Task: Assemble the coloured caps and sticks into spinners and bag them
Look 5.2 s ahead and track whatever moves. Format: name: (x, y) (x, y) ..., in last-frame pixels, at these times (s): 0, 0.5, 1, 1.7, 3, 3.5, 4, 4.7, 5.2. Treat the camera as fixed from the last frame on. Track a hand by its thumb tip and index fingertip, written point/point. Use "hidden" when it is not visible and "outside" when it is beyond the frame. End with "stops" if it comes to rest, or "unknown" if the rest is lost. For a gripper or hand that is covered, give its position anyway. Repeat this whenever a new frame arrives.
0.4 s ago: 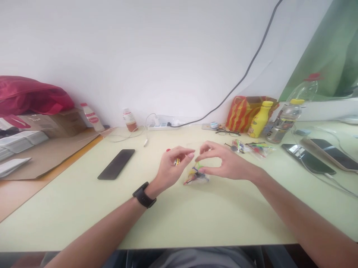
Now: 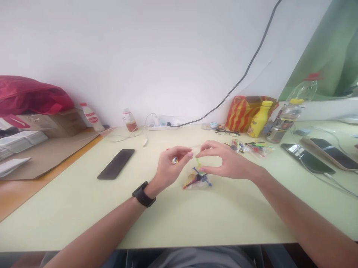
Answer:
left hand: (193, 156)/(193, 153) (193, 155)/(193, 155) (193, 156)/(191, 156) (196, 161)/(192, 154) (196, 161)/(193, 160) (193, 162)/(196, 159) (193, 161)/(194, 160) (198, 161)/(196, 162) (192, 154)/(193, 157)
right hand: (201, 171)/(198, 162) (202, 178)/(195, 166) (202, 180)/(203, 175) (204, 166)/(205, 167) (203, 169)/(194, 164) (201, 172)/(203, 174) (202, 171)/(205, 173) (204, 168)/(204, 170) (204, 158)/(202, 159)

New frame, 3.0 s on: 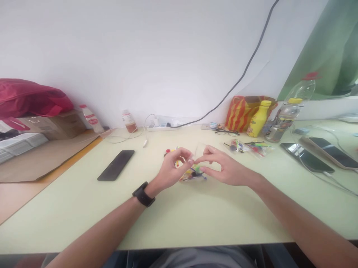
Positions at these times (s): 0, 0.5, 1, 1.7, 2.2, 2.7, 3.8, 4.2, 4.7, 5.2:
left hand: (195, 161)/(193, 160) (192, 162)/(195, 160) (192, 161)/(193, 161) (197, 162)/(195, 162) (191, 155)/(192, 157) (188, 156)/(190, 152) (191, 155)/(190, 158) (190, 155)/(189, 158) (190, 157)/(191, 155) (188, 157)/(190, 154)
right hand: (202, 169)/(193, 165) (200, 173)/(202, 174) (201, 171)/(204, 173) (203, 168)/(203, 170) (203, 159)/(201, 159) (208, 156)/(203, 152) (206, 155)/(204, 156) (204, 158)/(203, 156) (206, 157)/(204, 154) (208, 156)/(203, 154)

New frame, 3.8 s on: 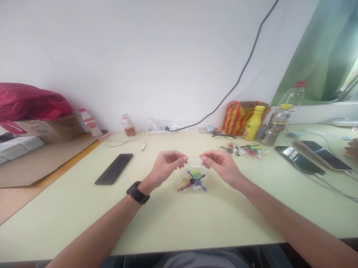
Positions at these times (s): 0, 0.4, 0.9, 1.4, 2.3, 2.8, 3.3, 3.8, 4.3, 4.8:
clear plastic bag of spinners: (192, 177) (193, 177) (194, 175) (193, 173) (193, 171) (195, 172) (196, 169) (195, 171) (199, 177) (221, 200)
green spinner: (196, 176) (196, 175) (197, 174) (197, 171) (196, 168) (198, 168) (198, 166) (197, 167) (208, 183) (222, 205)
left hand: (188, 158)/(188, 161) (188, 158)/(187, 161) (188, 160)/(189, 158) (186, 160)/(188, 157) (184, 158)/(186, 157) (187, 159)/(187, 160) (187, 161)/(186, 160) (192, 164)/(191, 166) (195, 176)/(195, 176) (201, 201)/(200, 203)
right hand: (203, 158)/(201, 159) (201, 161)/(200, 159) (203, 160)/(201, 157) (205, 159)/(200, 157) (206, 157)/(203, 156) (203, 158)/(202, 158) (205, 160)/(204, 158) (200, 164)/(197, 164) (204, 176)/(205, 180) (239, 230)/(219, 220)

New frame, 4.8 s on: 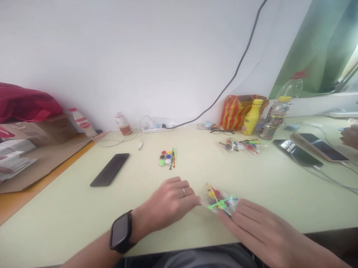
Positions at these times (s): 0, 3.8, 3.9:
clear plastic bag of spinners: (220, 201) (239, 148) (239, 148)
black cap: (162, 157) (185, 173) (186, 173)
black stick: (171, 162) (210, 177) (210, 177)
red cap: (164, 153) (185, 167) (184, 166)
red stick: (175, 159) (208, 172) (208, 172)
blue cap: (169, 157) (195, 173) (195, 174)
blue stick: (172, 155) (200, 171) (201, 170)
yellow cap: (169, 153) (192, 167) (193, 167)
white cap: (168, 162) (191, 181) (191, 180)
green stick: (176, 156) (211, 173) (213, 172)
yellow stick: (175, 154) (209, 173) (210, 172)
right hand: (239, 231)/(218, 220) (207, 181)/(199, 165) (207, 178)/(199, 165)

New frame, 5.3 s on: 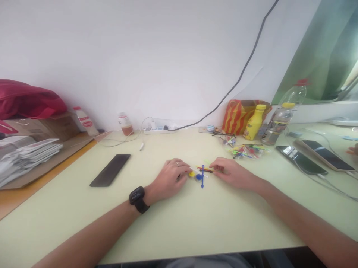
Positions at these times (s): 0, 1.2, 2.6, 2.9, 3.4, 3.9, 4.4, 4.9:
black stick: (206, 169) (210, 167) (189, 183) (192, 183) (192, 182) (195, 183) stops
red stick: (208, 170) (203, 165) (203, 165) (203, 165) (203, 165) (203, 165) (203, 165) (207, 168)
yellow cap: (192, 174) (188, 166) stops
left hand: (184, 174)/(194, 174) (176, 174)/(190, 168) (195, 189)/(196, 183) (196, 188)/(199, 183) (196, 187)/(199, 183) (198, 194)/(199, 190) (194, 178)/(195, 172) (183, 167)/(188, 165)
right hand: (215, 172)/(210, 173) (214, 168)/(210, 170) (196, 184)/(200, 182) (198, 178)/(201, 178) (198, 180)/(200, 179) (198, 181)/(201, 181) (207, 175)/(206, 168) (211, 163)/(215, 169)

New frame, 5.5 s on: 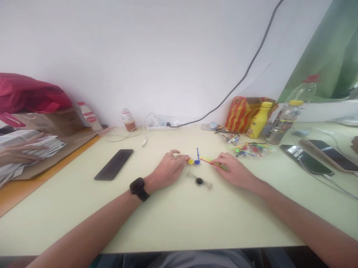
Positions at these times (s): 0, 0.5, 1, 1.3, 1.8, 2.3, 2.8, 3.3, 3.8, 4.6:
black cap: (199, 181) (199, 181) (199, 181) (199, 181) (199, 181) (198, 180) (196, 175) (197, 172) (197, 167) (200, 160)
black stick: (199, 181) (199, 181) (199, 181) (199, 181) (199, 181) (198, 180) (196, 175) (197, 172) (197, 167) (200, 160)
red cap: (187, 161) (184, 162) (183, 158) (182, 159) (183, 159) (181, 157) (180, 156) (179, 155) (180, 156) (188, 168)
red stick: (210, 163) (211, 163) (216, 161) (219, 179) (218, 182) (212, 183) (206, 179) (205, 177) (204, 172) (208, 177)
left hand: (183, 165)/(193, 160) (184, 164)/(187, 164) (182, 159)/(187, 158) (183, 160)/(188, 158) (183, 160)/(188, 159) (181, 158)/(186, 157) (180, 157)/(184, 156) (180, 157)/(184, 156) (180, 157)/(184, 156) (195, 172)/(192, 170)
right hand: (216, 166)/(211, 167) (216, 167)/(212, 166) (222, 164)/(222, 167) (226, 176)/(225, 180) (223, 179)/(222, 181) (218, 180)/(218, 180) (213, 177)/(213, 179) (212, 175)/(213, 178) (211, 171)/(213, 174) (216, 175)/(219, 178)

